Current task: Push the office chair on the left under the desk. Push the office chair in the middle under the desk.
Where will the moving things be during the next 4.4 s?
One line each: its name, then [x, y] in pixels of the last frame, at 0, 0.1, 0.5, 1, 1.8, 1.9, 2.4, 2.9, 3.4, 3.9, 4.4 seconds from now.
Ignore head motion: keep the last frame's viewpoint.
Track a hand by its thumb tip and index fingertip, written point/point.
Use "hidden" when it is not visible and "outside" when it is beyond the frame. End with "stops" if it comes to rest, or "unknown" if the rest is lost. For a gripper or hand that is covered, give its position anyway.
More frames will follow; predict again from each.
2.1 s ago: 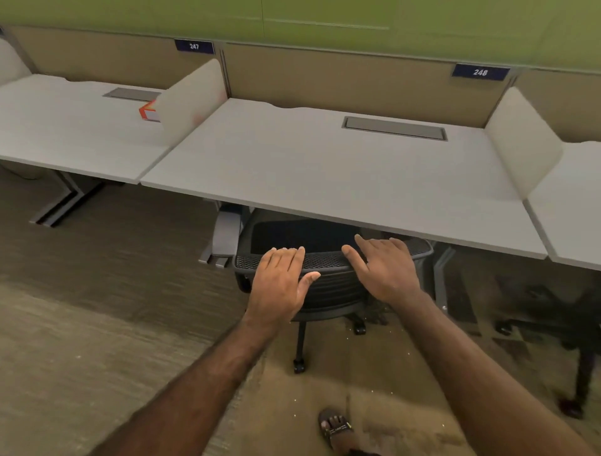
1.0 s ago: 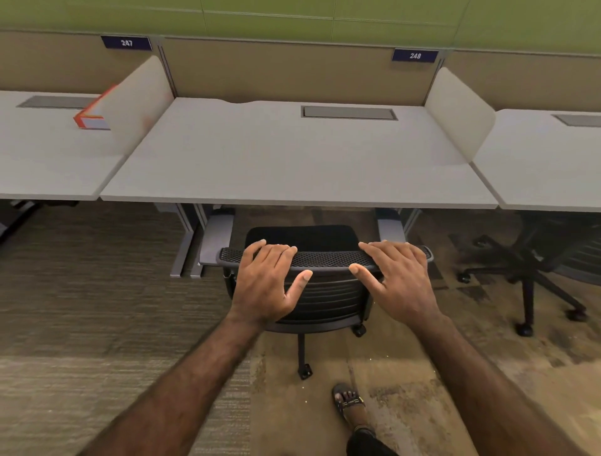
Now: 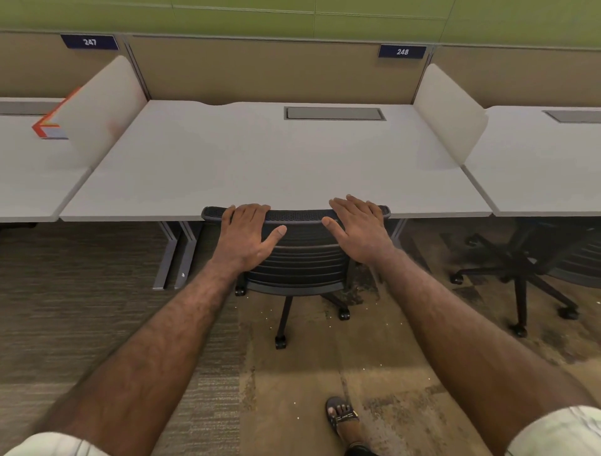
left hand: [280, 226]/[267, 210] [282, 224]/[268, 207] [286, 220]/[268, 200] [292, 238]/[266, 201] [408, 394]/[388, 340] [432, 410]/[412, 353] outside/[590, 441] outside outside outside outside
right hand: [327, 217]/[333, 201] [327, 213]/[333, 198] [328, 203]/[331, 191] [330, 223]/[340, 196] [473, 401]/[491, 366] [503, 421]/[522, 386] outside outside outside outside outside

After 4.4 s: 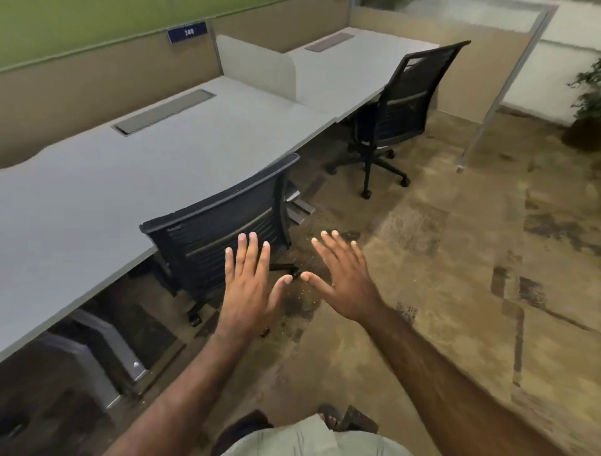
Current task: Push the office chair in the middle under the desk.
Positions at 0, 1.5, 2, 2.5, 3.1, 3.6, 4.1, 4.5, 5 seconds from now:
black mesh office chair: [224, 237] [247, 251] [250, 260] [250, 257] [238, 242] [234, 235] [239, 235] [217, 239] [217, 239]
left hand: [286, 275]/[262, 242] [244, 198]/[222, 209] [263, 209]/[246, 217] [262, 210]/[247, 209] [237, 190]/[216, 191] [226, 185]/[206, 189] [251, 184]/[216, 178] [306, 178]/[276, 162] [429, 177]/[403, 164]
right hand: [307, 271]/[316, 238] [272, 180]/[268, 165] [300, 187]/[287, 171] [300, 180]/[284, 164] [268, 167]/[256, 149] [256, 165]/[246, 147] [264, 175]/[259, 148] [319, 188]/[319, 166] [443, 189]/[448, 174]

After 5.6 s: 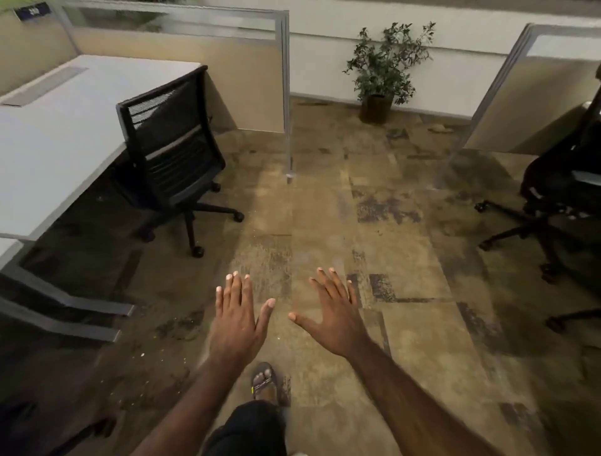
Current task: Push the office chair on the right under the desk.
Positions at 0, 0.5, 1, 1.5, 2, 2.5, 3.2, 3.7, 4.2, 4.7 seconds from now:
black mesh office chair: [171, 158] [171, 158] [171, 158] [171, 158] [171, 158] [171, 158] [190, 152] [200, 153] [197, 158] [184, 158]
left hand: [269, 302]/[245, 275] [287, 216]/[270, 203] [276, 164]/[262, 158] [257, 112]/[239, 110] [219, 88]/[206, 78] [176, 77]/[162, 72] [186, 86]/[171, 92] [201, 87]/[189, 93] [195, 88]/[181, 94] [173, 88]/[160, 93]
right hand: [291, 313]/[311, 276] [300, 219]/[318, 202] [285, 161]/[296, 150] [261, 109]/[267, 99] [213, 80]/[213, 67] [183, 64]/[180, 59] [200, 64]/[190, 66] [214, 67]/[203, 65] [204, 68]/[194, 58] [186, 67]/[177, 62]

